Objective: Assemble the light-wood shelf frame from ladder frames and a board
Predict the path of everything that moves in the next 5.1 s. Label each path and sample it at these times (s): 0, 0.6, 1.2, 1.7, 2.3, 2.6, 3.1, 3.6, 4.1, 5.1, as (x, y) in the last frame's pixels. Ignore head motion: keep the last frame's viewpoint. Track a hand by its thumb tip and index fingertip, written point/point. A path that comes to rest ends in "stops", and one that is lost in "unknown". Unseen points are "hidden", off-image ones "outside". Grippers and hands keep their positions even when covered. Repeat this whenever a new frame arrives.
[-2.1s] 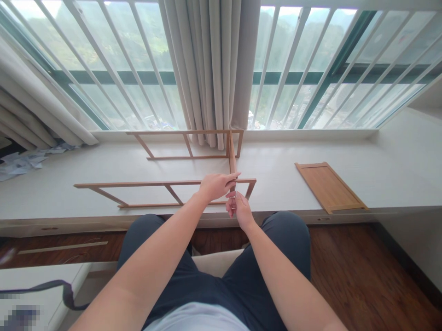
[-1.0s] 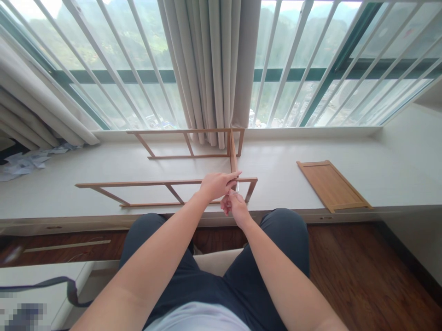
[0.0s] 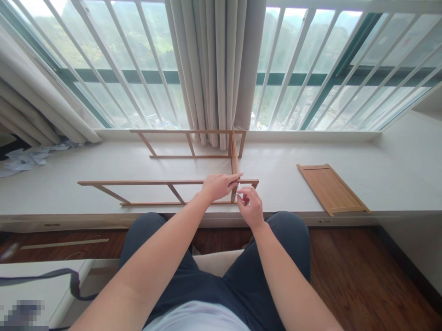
right hand: (240, 197)/(237, 194) (238, 195)/(237, 195) (236, 196)/(238, 196) (237, 195)/(241, 198) (238, 194)/(240, 199) (239, 193)/(240, 199) (240, 190)/(241, 196) (240, 188)/(240, 197) stops

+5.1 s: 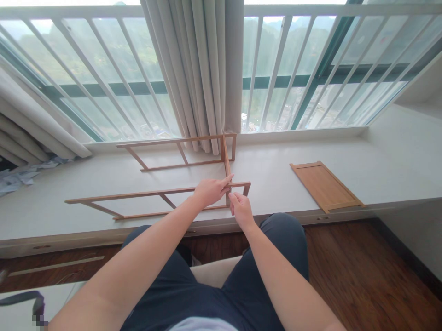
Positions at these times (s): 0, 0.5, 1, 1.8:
small metal hex key: (230, 192) (229, 193) (228, 193) (251, 188)
right hand: (229, 193)/(233, 206) (229, 193)/(230, 204) (227, 198)/(230, 209) (247, 192)/(246, 201)

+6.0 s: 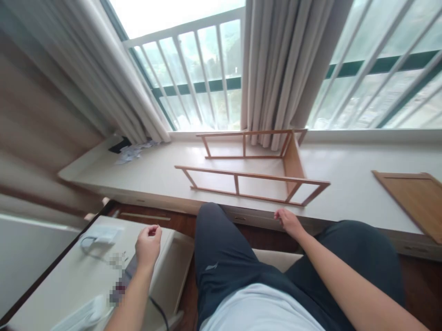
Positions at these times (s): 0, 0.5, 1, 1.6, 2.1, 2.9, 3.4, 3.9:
small metal hex key: hidden (276, 212) (300, 209) (307, 205) (305, 209) hidden hidden hidden
small metal screw: hidden (273, 212) (297, 209) hidden hidden hidden (298, 214) (296, 210)
left hand: (160, 226)/(159, 228) (278, 212)/(273, 212) (302, 207)/(296, 208) (298, 197)/(291, 195) (301, 188)/(293, 190) (302, 201)/(295, 203) (288, 209)/(288, 204) (287, 208)/(288, 206)
right hand: (278, 209)/(276, 217) (277, 214)/(276, 212) (302, 210)/(299, 210) (306, 205)/(305, 206) (304, 205)/(304, 210) (299, 213)/(303, 218) (298, 212)/(301, 217) (297, 210)/(300, 215)

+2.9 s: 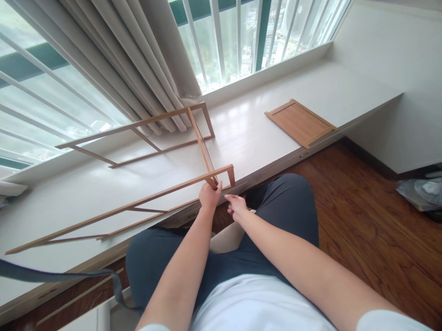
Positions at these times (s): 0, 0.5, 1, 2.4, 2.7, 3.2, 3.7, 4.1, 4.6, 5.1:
left hand: (221, 182)/(218, 186) (214, 197)/(213, 191) (214, 194)/(214, 191) (214, 192)/(215, 182) (215, 192)/(216, 182) (215, 192)/(215, 182) (215, 192)/(216, 182) (210, 193)/(210, 186) (211, 201)/(213, 199) (222, 200)/(224, 201)
right hand: (223, 194)/(228, 196) (224, 192)/(228, 195) (222, 192)/(226, 194) (221, 193)/(225, 192) (220, 192)/(224, 192) (220, 190)/(223, 194) (220, 190)/(223, 195) (221, 189)/(222, 194) (223, 190)/(223, 194) (222, 198)/(219, 195)

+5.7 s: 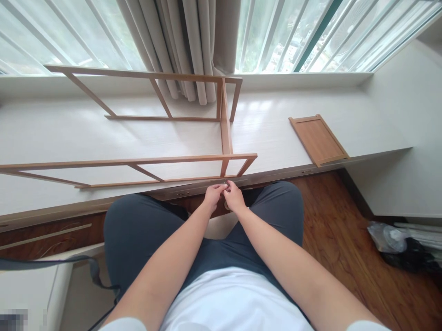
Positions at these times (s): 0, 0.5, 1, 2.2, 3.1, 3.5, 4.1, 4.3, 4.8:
right hand: (225, 190)/(226, 182) (230, 191)/(232, 191) (230, 191)/(232, 192) (231, 190)/(231, 193) (227, 194)/(225, 194) (229, 194)/(230, 193) stops

